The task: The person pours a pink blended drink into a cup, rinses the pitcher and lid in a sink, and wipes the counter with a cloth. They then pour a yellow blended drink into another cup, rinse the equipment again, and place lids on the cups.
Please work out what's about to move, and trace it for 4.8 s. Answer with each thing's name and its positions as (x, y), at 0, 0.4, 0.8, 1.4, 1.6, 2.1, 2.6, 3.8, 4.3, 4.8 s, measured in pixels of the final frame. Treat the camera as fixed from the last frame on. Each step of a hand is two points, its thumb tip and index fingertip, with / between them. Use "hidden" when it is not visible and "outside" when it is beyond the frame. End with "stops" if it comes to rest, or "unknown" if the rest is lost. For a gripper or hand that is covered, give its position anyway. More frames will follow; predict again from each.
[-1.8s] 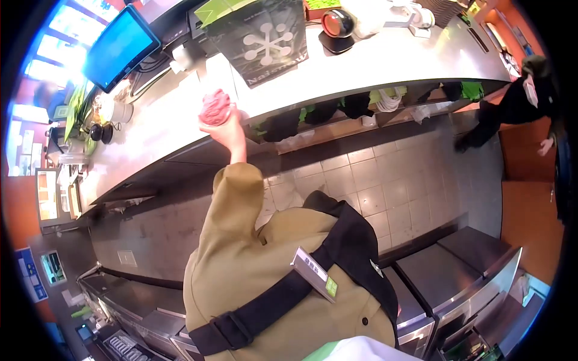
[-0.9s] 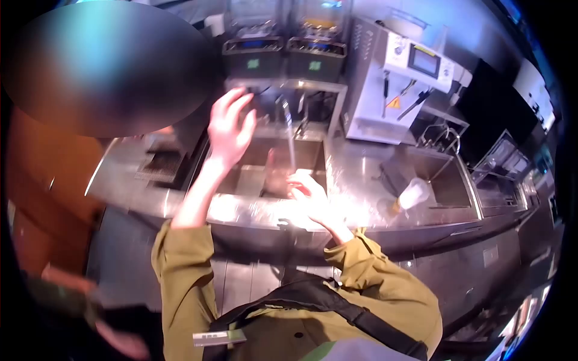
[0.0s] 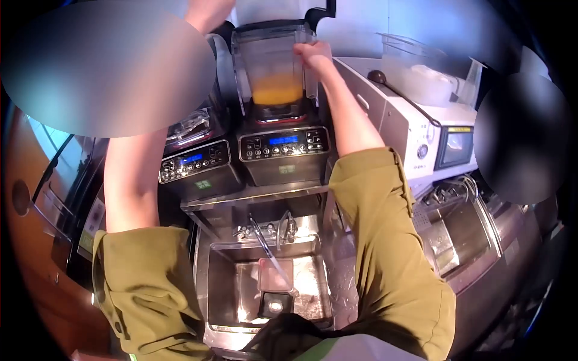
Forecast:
clear plastic cup for yellow drink: (425, 295) (425, 295) (425, 295) (425, 295) (425, 295) (423, 299) (472, 238) (482, 229) stops
clear blender pitcher for yellow drink: (274, 74) outside outside (499, 329) (510, 295) (513, 232) (509, 215) stops
black square pitcher lid: (269, 27) (346, 235) outside (499, 259) (460, 236) (424, 255) stops
clear blender sound cover: (275, 9) (275, 21) (376, 284) hidden hidden hidden hidden hidden hidden hidden
left hand: outside (246, 19)/outside (409, 326)/(420, 320) (513, 278)/(512, 273) (475, 256)/(475, 250) (439, 292)/(421, 310) (480, 244)/(470, 230) (486, 235)/(478, 224) (488, 234)/(480, 222) (489, 232)/(480, 221)
right hand: (294, 49)/(298, 54) (375, 300)/(385, 281) outside (493, 344)/(493, 347) (511, 306)/(512, 309) (523, 236)/(523, 238) (517, 214)/(518, 211) (513, 208)/(513, 206) stops

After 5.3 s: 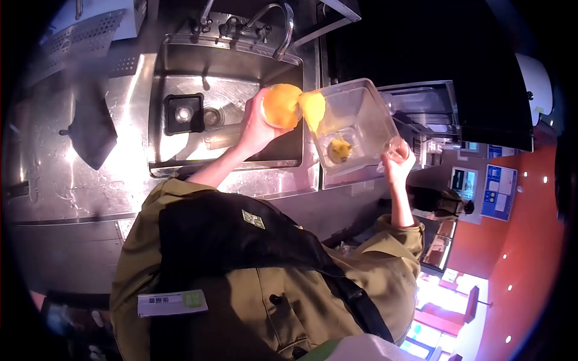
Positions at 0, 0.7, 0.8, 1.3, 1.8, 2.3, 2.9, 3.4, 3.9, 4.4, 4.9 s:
clear plastic cup for yellow drink: (281, 107) (217, 111) (219, 108) (219, 89) (242, 110) (201, 116) (154, 203) (182, 292) (206, 338) (235, 346) (237, 345)
clear blender pitcher for yellow drink: (350, 125) (312, 126) (303, 127) (290, 126) (312, 106) (291, 123) (230, 83) (223, 84) (223, 90) (223, 90) (221, 98)
chrome faucet handle: hidden (304, 43) (304, 43) (304, 43) (304, 43) (304, 43) hidden hidden (265, 50) (254, 39) (254, 39)
left hand: (291, 128)/(269, 90) (236, 134)/(204, 91) (238, 131)/(202, 90) (233, 105)/(195, 81) (253, 128)/(233, 89) (211, 141)/(191, 91) (172, 207)/(120, 202) (190, 290)/(159, 306) (211, 341)/(199, 354) (237, 347)/(232, 358) (239, 342)/(232, 355)
right hand: (383, 150)/(387, 146) (336, 149)/(341, 145) (331, 146)/(335, 146) (324, 140)/(333, 141) (350, 125)/(357, 123) (326, 128)/(330, 122) (254, 89)/(249, 89) (243, 93)/(242, 94) (270, 56)/(263, 48) (289, 63)/(282, 54) (239, 110)/(240, 110)

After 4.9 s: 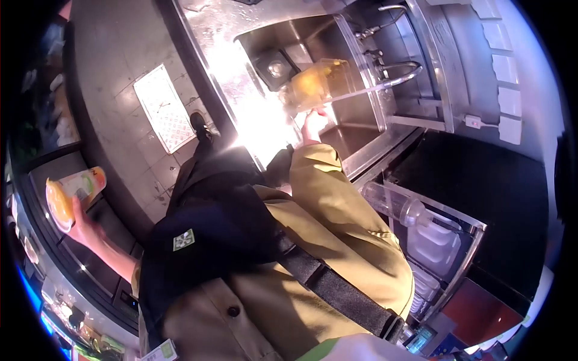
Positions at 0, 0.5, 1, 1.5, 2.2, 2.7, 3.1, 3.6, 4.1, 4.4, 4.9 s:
clear plastic cup for yellow drink: (72, 195) (70, 221) (105, 295) (62, 308) hidden hidden hidden hidden hidden hidden hidden
clear blender pitcher for yellow drink: (318, 86) (316, 95) hidden hidden (269, 84) (352, 88) (353, 90) (341, 113) (357, 103) (357, 108) (361, 109)
chrome faucet handle: (381, 74) hidden hidden hidden hidden (394, 89) (396, 86) (403, 91) (403, 91) (403, 91) (397, 89)
left hand: (76, 196)/(58, 195) (86, 215)/(59, 227) (122, 296)/(93, 296) (59, 300)/(65, 316) (25, 207)/(23, 215) (335, 97)/(323, 99) (331, 101)/(331, 97) (346, 97)/(338, 102) (342, 91)/(341, 92) (352, 89)/(348, 95) (350, 89)/(347, 90)
right hand: (316, 106)/(317, 108) (324, 90)/(325, 85) (156, 60)/(154, 49) (109, 86)/(108, 80) (203, 112)/(209, 103) (388, 91)/(396, 95) (390, 95)/(391, 91) (356, 97)/(344, 109) (366, 119)/(362, 118) (372, 121)/(370, 121) (386, 93)/(392, 93)

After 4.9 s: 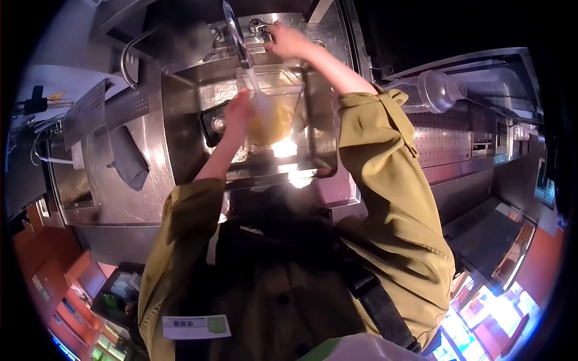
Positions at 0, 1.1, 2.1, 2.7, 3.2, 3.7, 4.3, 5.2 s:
clear blender pitcher for yellow drink: (271, 106) (239, 125) (253, 129) (263, 109) (237, 122) (199, 146) hidden hidden
left hand: (246, 99)/(249, 95) (247, 100)/(242, 112) (253, 113)/(253, 114) (262, 106)/(253, 95) (283, 137)/(283, 133) (234, 147)/(219, 132) unknown
right hand: (265, 44)/(268, 31) (267, 42)/(268, 30) (275, 79)/(256, 98) (257, 49)/(266, 34) (270, 49)/(273, 35) (274, 44)/(278, 33) (286, 79)/(288, 83) (265, 141)/(263, 133)

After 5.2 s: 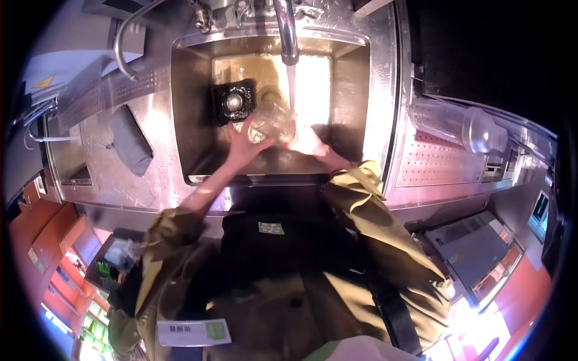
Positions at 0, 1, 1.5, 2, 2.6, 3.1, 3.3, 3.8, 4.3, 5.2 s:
black square pitcher lid: (234, 101) (234, 101) (234, 101) (237, 101) (295, 111) (290, 122) (243, 136) hidden hidden hidden
tall clear shaker cup: (272, 125) (311, 111) (304, 122) hidden (444, 166) (460, 167) (460, 167) (460, 167) (460, 167) hidden
clear shaker lid: hidden hidden hidden hidden hidden hidden (304, 75) (293, 88) (285, 99) hidden
chrome faucet handle: (309, 12) (309, 12) (309, 12) (309, 12) (309, 12) (309, 12) (309, 12) (309, 12) (309, 12) (319, 3)
left hand: (270, 137)/(259, 119) (301, 122)/(285, 112) (269, 127)/(269, 127) (236, 120)/(235, 121) (300, 106)/(297, 106) (291, 112)/(290, 116) (249, 133)/(235, 131) unknown
right hand: (285, 132)/(283, 122) (319, 108)/(317, 106) (324, 139)/(350, 105) unknown

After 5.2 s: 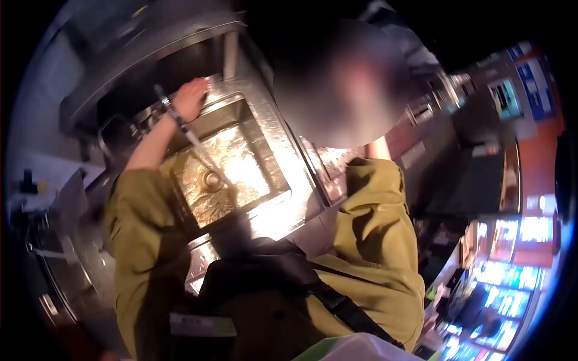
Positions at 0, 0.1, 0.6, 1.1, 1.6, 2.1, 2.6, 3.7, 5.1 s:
clear blender pitcher for pink drink: hidden hidden hidden (72, 250) (72, 250) (71, 250) (67, 279) (52, 283) (141, 263)
black square pitcher lid: hidden hidden hidden (81, 294) (81, 271) (71, 282) (65, 276) (58, 274) (70, 294)
curved chrome faucet spout: (169, 106) (169, 106) (175, 111) hidden hidden hidden hidden hidden (105, 161)
left hand: (197, 101)/(208, 81) (204, 105)/(208, 89) (184, 122)/(187, 116) (105, 285)/(100, 281) (94, 276)/(95, 273) (78, 283)/(78, 277) (69, 272)/(64, 263) (55, 258)/(51, 247) (74, 294)/(66, 287)
right hand: (347, 65)/(361, 53) (343, 64)/(357, 51) (313, 123)/(331, 107) (175, 193)/(173, 183) (82, 264)/(85, 259) (80, 255)/(80, 251) (68, 277)/(65, 267) (59, 293)/(59, 287) (179, 277)/(184, 261)

